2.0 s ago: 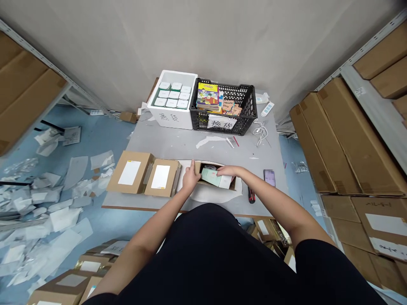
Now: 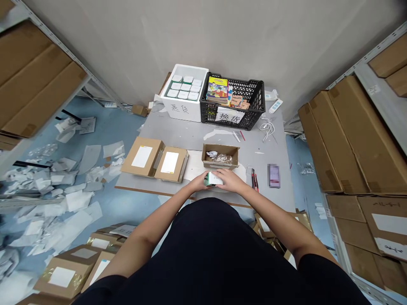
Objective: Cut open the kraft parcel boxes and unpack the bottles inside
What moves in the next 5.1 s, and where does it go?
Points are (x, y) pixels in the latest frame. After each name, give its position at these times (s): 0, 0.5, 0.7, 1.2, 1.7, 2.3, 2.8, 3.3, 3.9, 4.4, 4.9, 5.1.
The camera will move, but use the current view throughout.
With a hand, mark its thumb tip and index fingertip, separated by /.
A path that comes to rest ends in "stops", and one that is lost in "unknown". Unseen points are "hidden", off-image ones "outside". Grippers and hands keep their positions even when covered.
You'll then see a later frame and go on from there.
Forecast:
green and white product carton: (213, 179) (208, 176) (208, 176) (207, 178) (204, 178) (202, 175) hidden hidden (209, 172) (209, 172) (204, 173) (205, 173)
pale blue bottle: hidden hidden hidden (206, 180) (205, 178) (219, 167) (223, 168) (229, 168) (226, 173) (222, 174) (220, 179) (215, 183)
left hand: (211, 189)/(213, 173) (212, 185)/(208, 166) (211, 181)/(208, 166) (201, 174)/(202, 178) (200, 173)/(200, 177) (199, 169)/(199, 166) (222, 186)/(218, 166) (223, 186)/(222, 170) (212, 180)/(225, 177) (214, 193)/(217, 174) (202, 175)/(197, 167) (206, 177)/(200, 166)
right hand: (217, 186)/(211, 173) (219, 167)/(221, 166) (213, 172)/(212, 171) (209, 180)/(207, 176) (210, 180)/(206, 174) (226, 165)/(227, 150) (241, 158)/(233, 149) (241, 159)/(235, 150) (241, 161)/(232, 151) (229, 174)/(232, 151) (227, 186)/(230, 168) (219, 189)/(221, 171)

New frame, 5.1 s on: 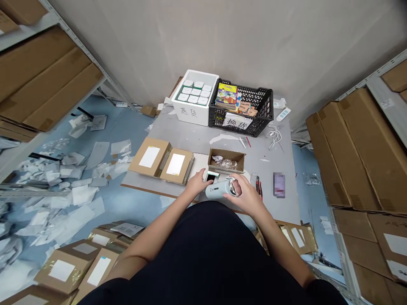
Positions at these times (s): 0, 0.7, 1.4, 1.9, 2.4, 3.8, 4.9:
green and white product carton: (211, 177) (208, 182) (210, 180) (211, 179) (214, 179) (213, 184) (195, 88)
pale blue bottle: (222, 189) (216, 178) (212, 181) (209, 181) hidden hidden hidden
left hand: (211, 181)/(206, 170) (207, 178)/(207, 177) (209, 178)/(208, 176) (208, 178)/(207, 176) (208, 179)/(210, 178) (211, 186)/(209, 179) (185, 85)/(186, 78)
right hand: (226, 195)/(229, 177) (218, 185)/(221, 171) (212, 190)/(209, 177) (211, 188)/(209, 175) (222, 178)/(222, 170) (220, 186)/(219, 182) (196, 91)/(200, 84)

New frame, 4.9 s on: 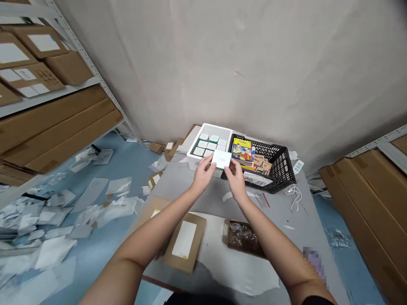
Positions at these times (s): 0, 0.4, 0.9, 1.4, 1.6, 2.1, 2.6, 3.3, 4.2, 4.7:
open kraft box with plastic padding: (244, 238) (244, 238) (244, 238) (244, 238) (244, 238) (247, 241) (246, 247) outside hidden hidden
green and white product carton: (221, 159) (225, 117) (225, 134) (224, 136) stops
left hand: (216, 164)/(215, 154) (220, 117)/(221, 112) (223, 134)/(223, 133) (222, 140)/(224, 139) (221, 143)/(224, 140) (228, 235)/(221, 220) (232, 248)/(231, 242) outside unknown
right hand: (225, 168)/(229, 158) (227, 120)/(229, 116) (226, 135)/(227, 132) (222, 137)/(220, 137) (233, 148)/(229, 146) (272, 252)/(280, 247) (272, 266)/(269, 262) outside unknown

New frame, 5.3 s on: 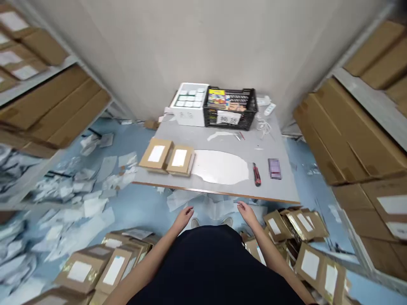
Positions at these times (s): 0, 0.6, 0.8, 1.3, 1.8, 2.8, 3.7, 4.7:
small taped kraft parcel with white label: (181, 159) (181, 159) (181, 161) (196, 164) (218, 171) (220, 162) (220, 159) (218, 167)
left hand: (194, 211)/(195, 209) (166, 193)/(166, 191) (171, 179)/(170, 179) (188, 168)/(184, 164) (205, 160)/(204, 161) (205, 155)/(205, 155) (204, 149)/(207, 153) (204, 164)/(203, 165)
right hand: (239, 207)/(236, 204) (190, 164)/(190, 163) (185, 148)/(186, 145) (205, 158)/(207, 154) (231, 163)/(231, 162) (237, 156)/(234, 158) (235, 152)/(233, 151) (232, 164)/(234, 163)

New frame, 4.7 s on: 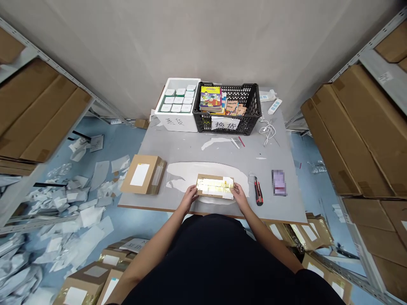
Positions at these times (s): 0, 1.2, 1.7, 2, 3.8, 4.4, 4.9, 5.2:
red and black utility knife: (258, 191) (258, 191) (258, 191) (258, 191) (257, 189) (213, 182) (207, 183) (207, 183)
left hand: (197, 189)/(197, 187) (198, 189)/(194, 180) (203, 189)/(197, 180) (206, 188)/(204, 181) (204, 201)/(206, 193) (206, 205)/(209, 193) stops
right hand: (231, 188)/(233, 183) (229, 188)/(228, 183) (238, 189)/(238, 182) (230, 188)/(227, 185) (255, 193)/(256, 192) (219, 187)/(211, 179) (213, 186)/(202, 181) (212, 186)/(203, 182)

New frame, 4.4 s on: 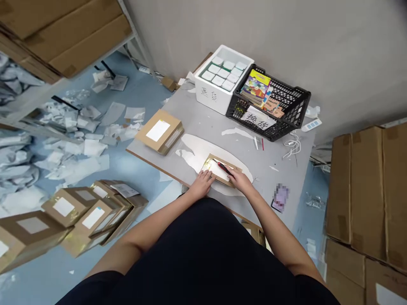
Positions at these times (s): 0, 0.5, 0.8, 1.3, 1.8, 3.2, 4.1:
red and black utility knife: (225, 169) (217, 168) (216, 167) (218, 168) hidden (252, 187) (254, 190)
left hand: (209, 186)/(216, 177) (208, 186)/(215, 177) (208, 186)/(215, 177) (208, 185)/(215, 176) (207, 185)/(215, 177) (211, 179)/(216, 174) (216, 180)/(230, 166)
right hand: (229, 176)/(225, 165) (223, 172)/(215, 164) stops

